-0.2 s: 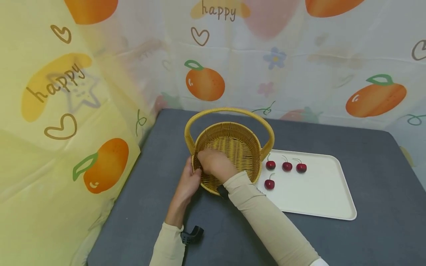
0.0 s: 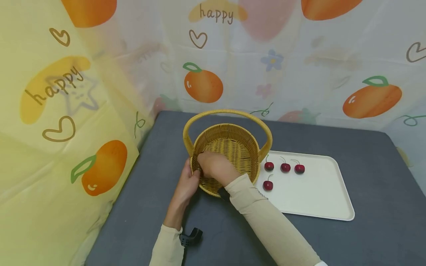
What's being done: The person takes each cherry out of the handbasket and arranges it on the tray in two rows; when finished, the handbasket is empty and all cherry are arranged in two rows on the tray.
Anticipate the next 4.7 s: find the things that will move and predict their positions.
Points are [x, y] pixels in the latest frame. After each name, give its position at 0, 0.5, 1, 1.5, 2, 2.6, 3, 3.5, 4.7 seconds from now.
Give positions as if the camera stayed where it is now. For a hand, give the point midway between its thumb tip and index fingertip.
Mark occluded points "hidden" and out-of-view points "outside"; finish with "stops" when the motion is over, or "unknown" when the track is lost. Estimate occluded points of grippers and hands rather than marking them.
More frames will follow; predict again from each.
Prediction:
dark red cherry: hidden [211, 167] [249, 170] [284, 174] [289, 185] [288, 185] [287, 186] [287, 187] hidden
right hand: [200, 168] [207, 169] [243, 172] [278, 176] [284, 187] [285, 187] [282, 189] [280, 189] [255, 164]

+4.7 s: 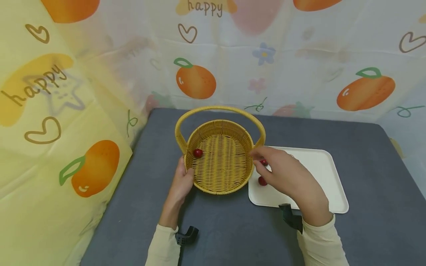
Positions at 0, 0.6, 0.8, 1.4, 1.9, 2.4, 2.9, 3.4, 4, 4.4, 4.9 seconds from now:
dark red cherry: [198, 153] [198, 153] [198, 153] [198, 153] [196, 153] [197, 153] [199, 153] [201, 153] [228, 162] [272, 168] [299, 177]
right hand: [247, 160] [205, 140] [196, 140] [191, 153] [193, 156] [193, 156] [194, 153] [201, 154] [225, 166] [267, 171] [293, 179]

